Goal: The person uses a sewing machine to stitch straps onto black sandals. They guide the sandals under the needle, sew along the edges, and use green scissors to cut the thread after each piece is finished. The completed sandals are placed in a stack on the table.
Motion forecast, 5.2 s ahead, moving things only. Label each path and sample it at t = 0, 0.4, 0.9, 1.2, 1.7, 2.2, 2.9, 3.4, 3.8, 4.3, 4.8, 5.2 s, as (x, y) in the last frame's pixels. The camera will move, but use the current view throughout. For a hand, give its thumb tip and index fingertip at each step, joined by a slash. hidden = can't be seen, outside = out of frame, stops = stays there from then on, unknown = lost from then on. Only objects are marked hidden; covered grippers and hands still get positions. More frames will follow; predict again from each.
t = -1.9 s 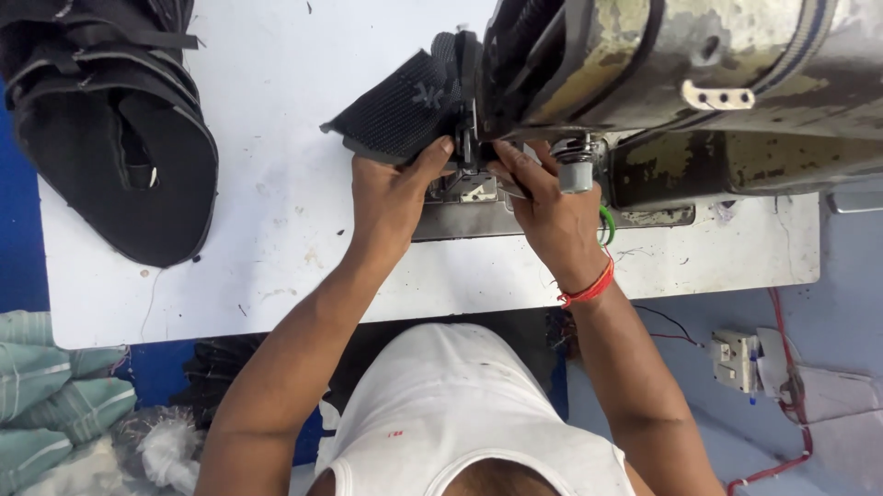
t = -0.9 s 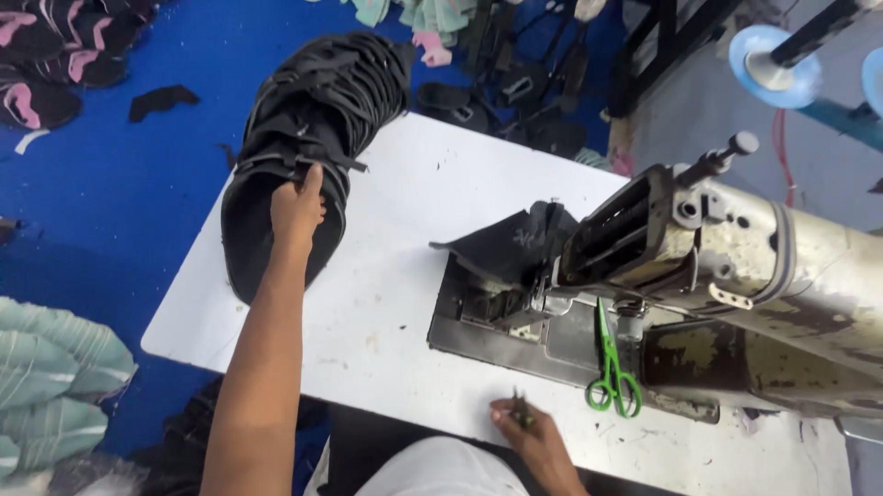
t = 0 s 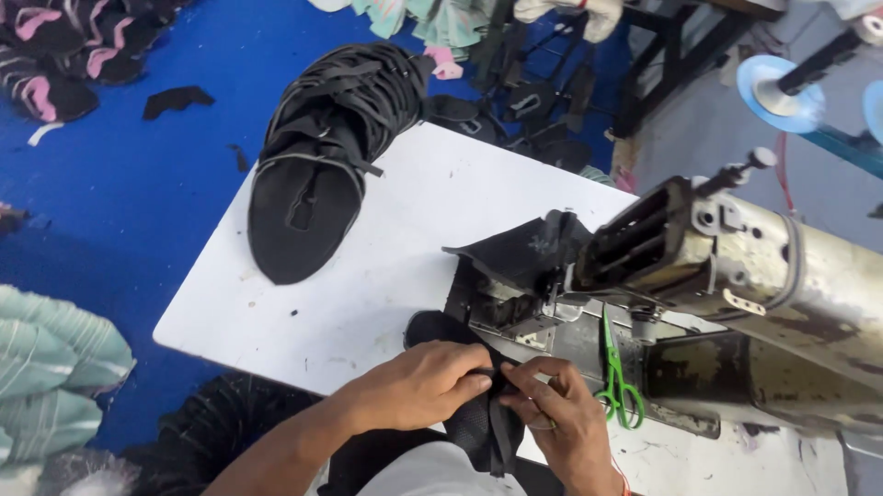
black shoe upper with strap: (472, 393) (501, 395) (541, 401) (557, 375) (556, 337) (555, 326) (568, 305) (564, 301) (564, 304) (555, 307) stops
small green-handled thread snips: hidden hidden hidden (614, 360) hidden hidden (592, 372) (533, 356) (646, 365) (610, 407) (557, 425) (559, 425)
left hand: (487, 383)/(482, 375) (517, 389)/(513, 365) (543, 356)/(539, 356) (562, 380)/(542, 337) (559, 336)/(542, 324) (564, 323)/(553, 306) (544, 282)/(516, 256) (500, 292)/(506, 250) (557, 321)/(567, 306) (547, 345)/(553, 307) (536, 339)/(554, 303) (535, 341)/(554, 296)
right hand: (515, 400)/(507, 371) (565, 411)/(546, 382) (588, 396)/(612, 332) (574, 374)/(608, 358) (580, 317)/(593, 302) (592, 308)/(600, 292) (587, 351)/(577, 319) (540, 337)/(543, 318) (610, 329)/(615, 325) (594, 398)/(589, 358) (553, 391)/(552, 372) (551, 392)/(553, 372)

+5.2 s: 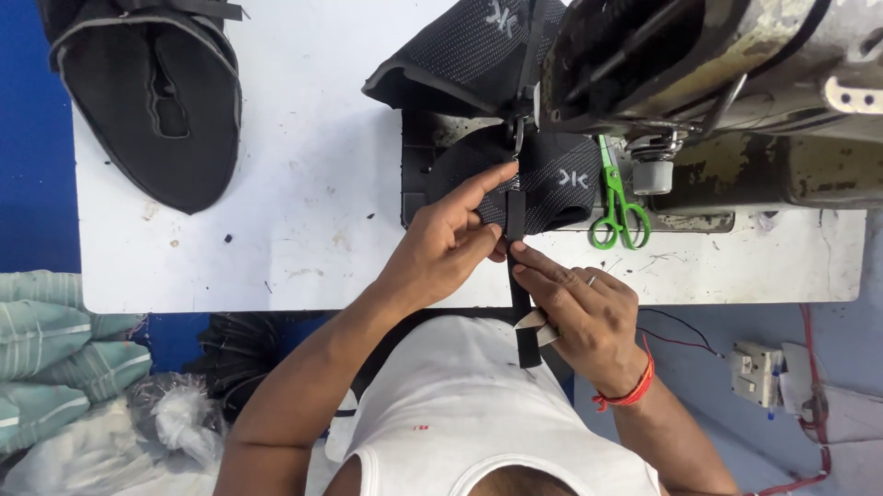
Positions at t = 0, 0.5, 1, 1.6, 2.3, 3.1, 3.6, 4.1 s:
black shoe upper with strap: (466, 58) (466, 58) (466, 58) (466, 58) (466, 58) (473, 25) (368, 121) (383, 184)
black shoe upper with strap: (513, 182) (519, 182) (514, 174) (511, 155) (517, 151) (500, 161) (512, 169) (500, 168)
small green-handled thread snips: (539, 327) (543, 325) (558, 256) (576, 173) (566, 189) (558, 200) (562, 187) (549, 194)
left hand: (496, 231)/(509, 162) (494, 230)/(513, 160) (514, 222)/(495, 157) (511, 160)/(498, 112) (520, 153)/(499, 100) (472, 55)/(479, 44) (512, 152)/(510, 135) (506, 146)/(502, 130)
right hand: (526, 287)/(524, 267) (536, 281)/(530, 269) (548, 227)/(556, 202) (548, 151)/(555, 132) (562, 129)/(565, 111) (571, 155)/(547, 172) (576, 185)/(567, 145) (554, 192)/(545, 137)

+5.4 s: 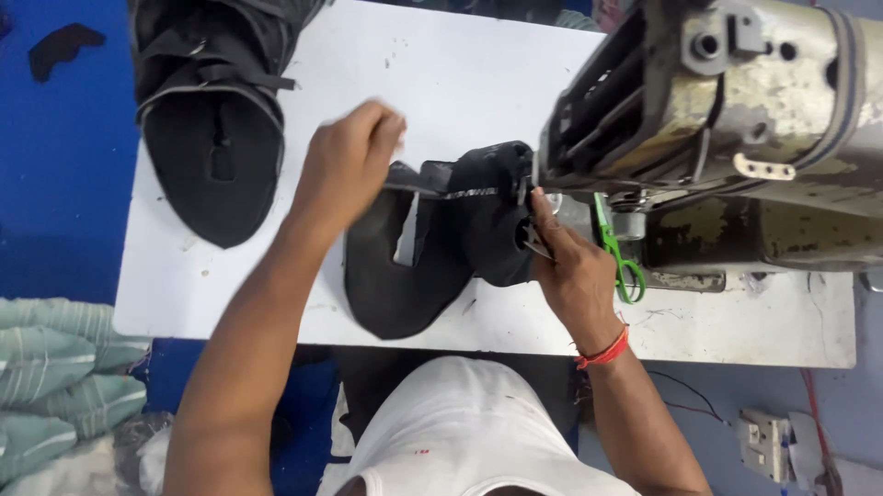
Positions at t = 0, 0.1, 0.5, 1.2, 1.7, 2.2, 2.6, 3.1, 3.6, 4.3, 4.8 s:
black shoe upper with strap: (403, 255) (403, 255) (409, 276) (367, 207) (358, 188) hidden hidden hidden hidden hidden hidden
black shoe upper with strap: (494, 209) (495, 213) (499, 219) (480, 219) (473, 189) (493, 203) (494, 213) (486, 210) (481, 160) (500, 137) (488, 211)
small green-handled thread snips: (535, 242) (537, 242) (548, 243) hidden hidden (467, 294) (516, 273) (527, 273) (547, 215) hidden hidden
left hand: (400, 118)/(399, 127) (424, 134)/(406, 148) (423, 195)/(401, 206) (385, 204)/(362, 206) (388, 227)/(347, 243) (433, 130)/(434, 161) (486, 243)/(485, 211) (471, 235)/(469, 209) (490, 181)/(482, 166) (503, 134)/(513, 78) (477, 115)/(508, 103)
right hand: (539, 241)/(535, 190) (535, 239)/(535, 190) (546, 245)/(536, 197) (545, 267)/(532, 224) (428, 222)/(461, 224) (449, 296)/(462, 270) (513, 272)/(525, 227) (526, 259)/(524, 222) (548, 216)/(545, 180) unknown

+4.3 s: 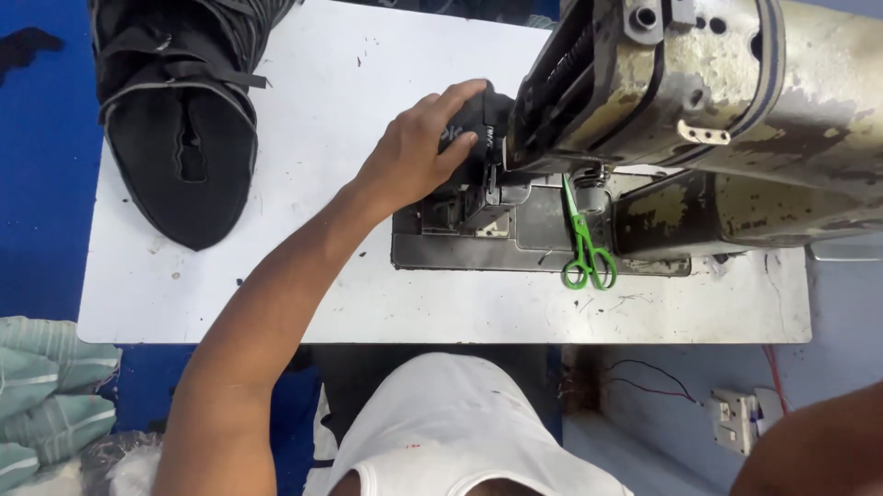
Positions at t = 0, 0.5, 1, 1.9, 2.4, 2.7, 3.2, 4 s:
black shoe upper with strap: (472, 138) (463, 208) (485, 233) (506, 257) (498, 256) (491, 250) (492, 248) (471, 252)
small green-handled thread snips: hidden hidden hidden (533, 336) (534, 310) (543, 305) (544, 300) hidden
left hand: (476, 136)/(482, 83) (450, 118)/(479, 106) (488, 230)/(481, 205) (506, 259)/(490, 228) (487, 252)/(490, 240) (487, 238)/(483, 238) (488, 235)/(478, 239) (472, 237)/(471, 243)

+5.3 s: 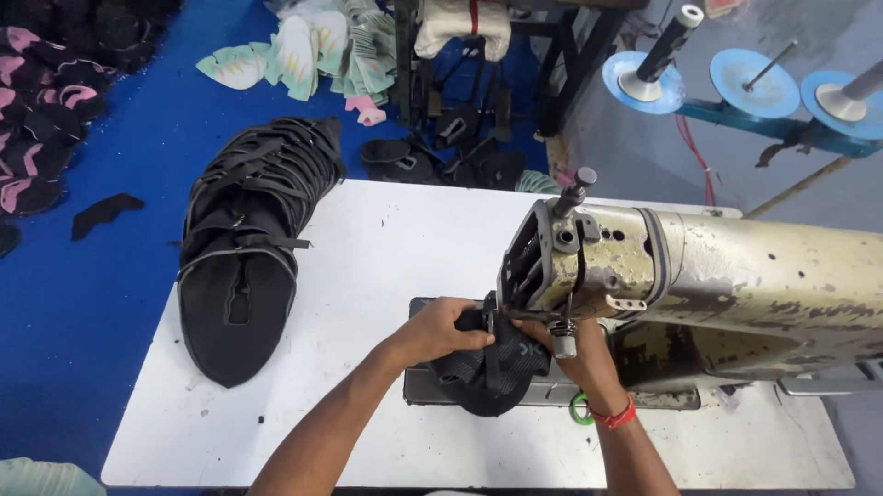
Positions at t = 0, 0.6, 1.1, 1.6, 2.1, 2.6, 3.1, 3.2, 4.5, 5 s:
black shoe upper with strap: (490, 365) (487, 367) (489, 367) (490, 365) (494, 343) (468, 333) (468, 327) (468, 325) (472, 316) (463, 307)
small green-handled thread snips: hidden hidden hidden hidden (560, 388) (504, 392) (495, 392) (490, 392) (513, 371) (513, 338)
left hand: (491, 343)/(490, 331) (492, 346)/(488, 333) (493, 348)/(488, 338) (495, 345)/(491, 333) (433, 336)/(433, 307) (467, 363)/(460, 319) (461, 361)/(454, 315) (461, 359)/(454, 315) (468, 345)/(455, 313) (474, 317)/(460, 290)
right hand: (522, 328)/(527, 311) (522, 330)/(519, 319) (525, 332)/(521, 321) (522, 328)/(521, 320) (529, 363)/(532, 353) (484, 364)/(477, 349) (487, 362)/(477, 348) (481, 364)/(474, 346) (491, 350)/(489, 326) (501, 321)/(495, 300)

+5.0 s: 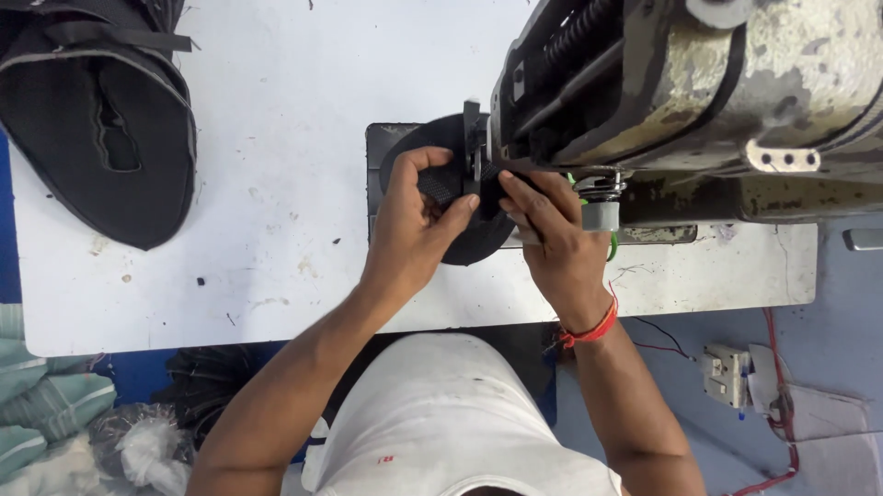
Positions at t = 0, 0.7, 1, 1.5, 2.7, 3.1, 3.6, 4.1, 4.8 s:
black shoe upper with strap: (455, 186) (465, 185) (461, 185) (459, 221) (456, 181) (460, 177) (460, 179) (454, 195) (451, 196)
small green-handled thread snips: (527, 230) (539, 207) (545, 198) (528, 225) (519, 219) (514, 225) (545, 228) (524, 267) (506, 279)
left hand: (472, 200)/(448, 158) (488, 188)/(453, 142) (490, 189)/(450, 134) (466, 115)/(444, 88) (468, 186)/(461, 157) (468, 180)/(468, 161) (446, 158)/(451, 136) (480, 222)/(475, 198) (455, 237)/(451, 209)
right hand: (510, 205)/(504, 177) (516, 186)/(517, 169) (515, 180)/(515, 166) (551, 184)/(532, 186) (532, 228)/(512, 169) (523, 226)/(514, 169) (539, 221)/(534, 181) (513, 239)/(506, 207) (508, 249)/(479, 224)

